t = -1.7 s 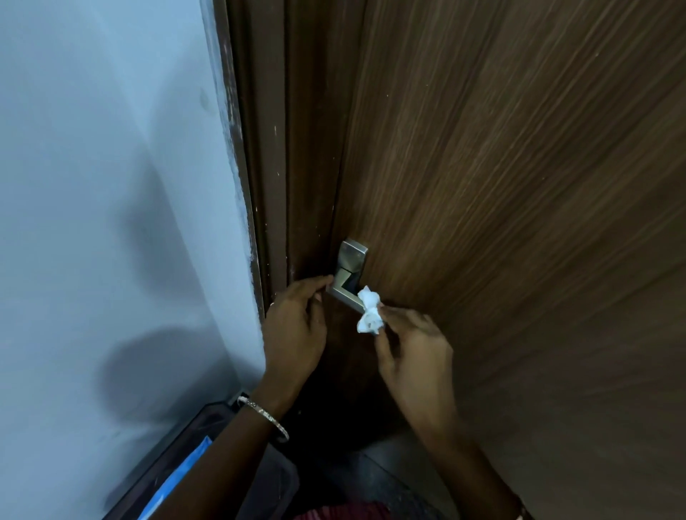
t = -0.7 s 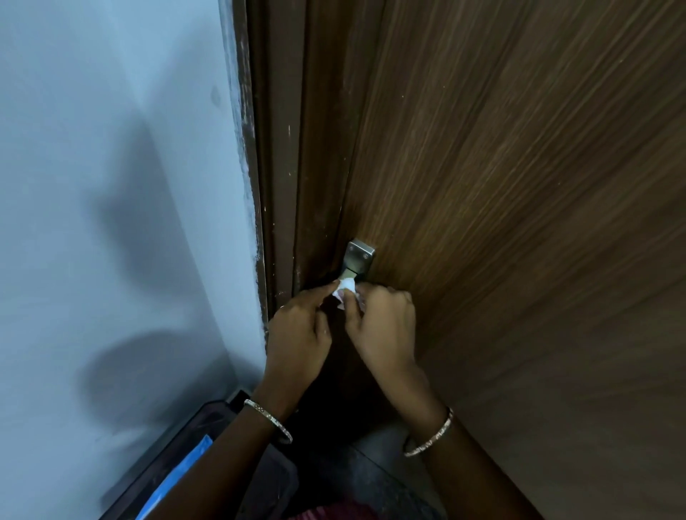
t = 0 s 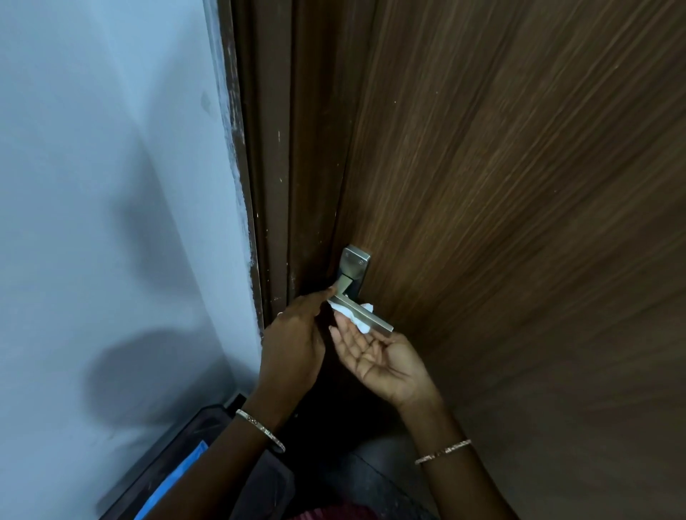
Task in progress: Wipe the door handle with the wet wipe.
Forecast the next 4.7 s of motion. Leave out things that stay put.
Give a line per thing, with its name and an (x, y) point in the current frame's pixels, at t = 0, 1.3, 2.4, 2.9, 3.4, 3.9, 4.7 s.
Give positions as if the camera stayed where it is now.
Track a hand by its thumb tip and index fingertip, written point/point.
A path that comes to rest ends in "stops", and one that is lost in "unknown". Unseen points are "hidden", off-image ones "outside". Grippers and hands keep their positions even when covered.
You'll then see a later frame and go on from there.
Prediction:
white wet wipe: (354, 316) (355, 282) (365, 292) (364, 291) (362, 290) (363, 276) (367, 246)
left hand: (309, 325)/(333, 287) (321, 301)/(333, 280) (312, 312)/(335, 278) (316, 314)/(335, 279) (317, 312)/(335, 276) (336, 315)/(341, 311) (347, 326)/(354, 311)
right hand: (356, 326)/(341, 318) (361, 291)/(361, 283) (370, 298)/(365, 300) unknown

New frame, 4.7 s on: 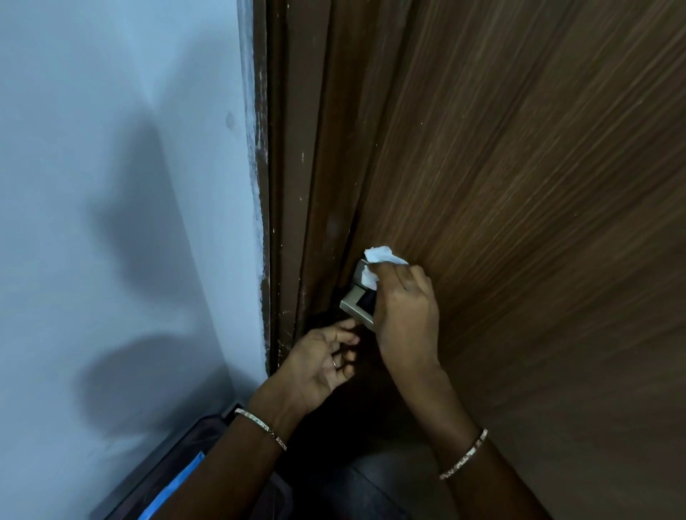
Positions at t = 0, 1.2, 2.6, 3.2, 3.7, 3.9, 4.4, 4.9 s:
white wet wipe: (378, 263) (347, 306) (368, 332) (346, 310) (343, 303) (340, 290) (376, 320) (388, 328)
left hand: (355, 341)/(362, 326) (344, 349)/(362, 328) (327, 325)/(345, 298) (329, 329)/(343, 309) (347, 330)/(365, 291) (359, 333)/(378, 299) (356, 333)/(375, 301) (354, 333)/(372, 304)
right hand: (382, 289)/(376, 268) (347, 327)/(345, 306) (378, 345)/(366, 325) (358, 323)/(354, 313) (351, 322)/(346, 312) (347, 317)/(345, 313) (367, 329)/(367, 319) (403, 339)/(401, 329)

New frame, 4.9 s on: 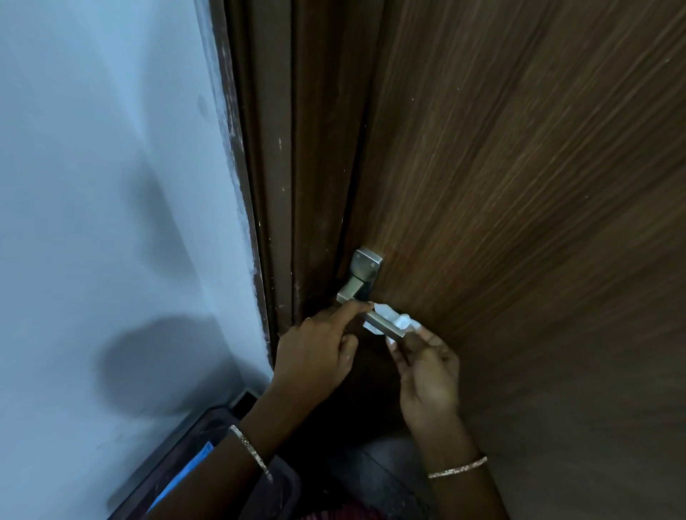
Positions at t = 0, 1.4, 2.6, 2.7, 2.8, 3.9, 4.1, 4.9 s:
white wet wipe: (388, 321) (340, 278) (337, 295) (338, 291) (342, 282) (345, 276) (342, 300) (356, 309)
left hand: (351, 328)/(369, 297) (336, 287)/(339, 267) (330, 306)/(340, 290) (328, 300)/(341, 282) (327, 303)/(345, 273) (337, 280)/(349, 297) (327, 287)/(343, 294) (353, 309)/(354, 299)
right hand: (403, 332)/(402, 322) (389, 334)/(381, 310) (390, 338)/(384, 316) (388, 341)/(384, 318) (387, 343)/(382, 320) (389, 338)/(383, 315) stops

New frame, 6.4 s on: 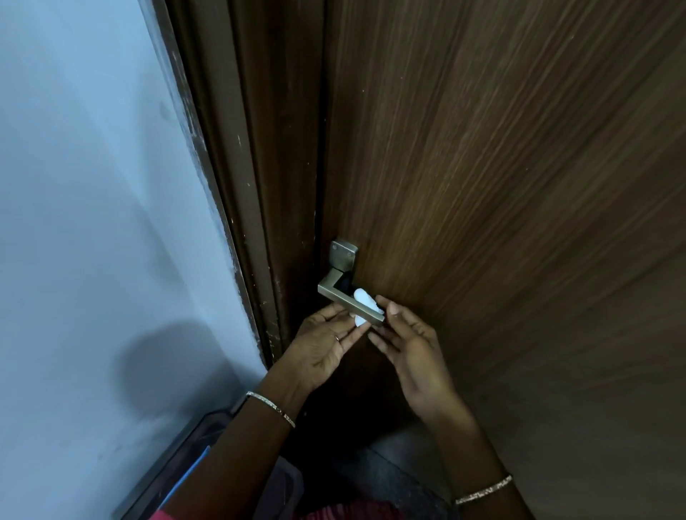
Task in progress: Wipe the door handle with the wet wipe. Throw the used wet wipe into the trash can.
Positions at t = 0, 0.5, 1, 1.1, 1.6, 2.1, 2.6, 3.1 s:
white wet wipe: (364, 306) (396, 311) (327, 278) (329, 290) (388, 340) (391, 458) outside outside
left hand: (357, 317)/(363, 303) (324, 309)/(328, 292) (313, 332)/(327, 289) (311, 334)/(325, 291) (344, 332)/(354, 323) (380, 445)/(384, 427) outside outside
right hand: (391, 309)/(376, 301) (399, 310)/(407, 286) (328, 313)/(320, 289) (339, 317)/(329, 296) (381, 336)/(395, 327) (398, 451)/(398, 433) outside outside

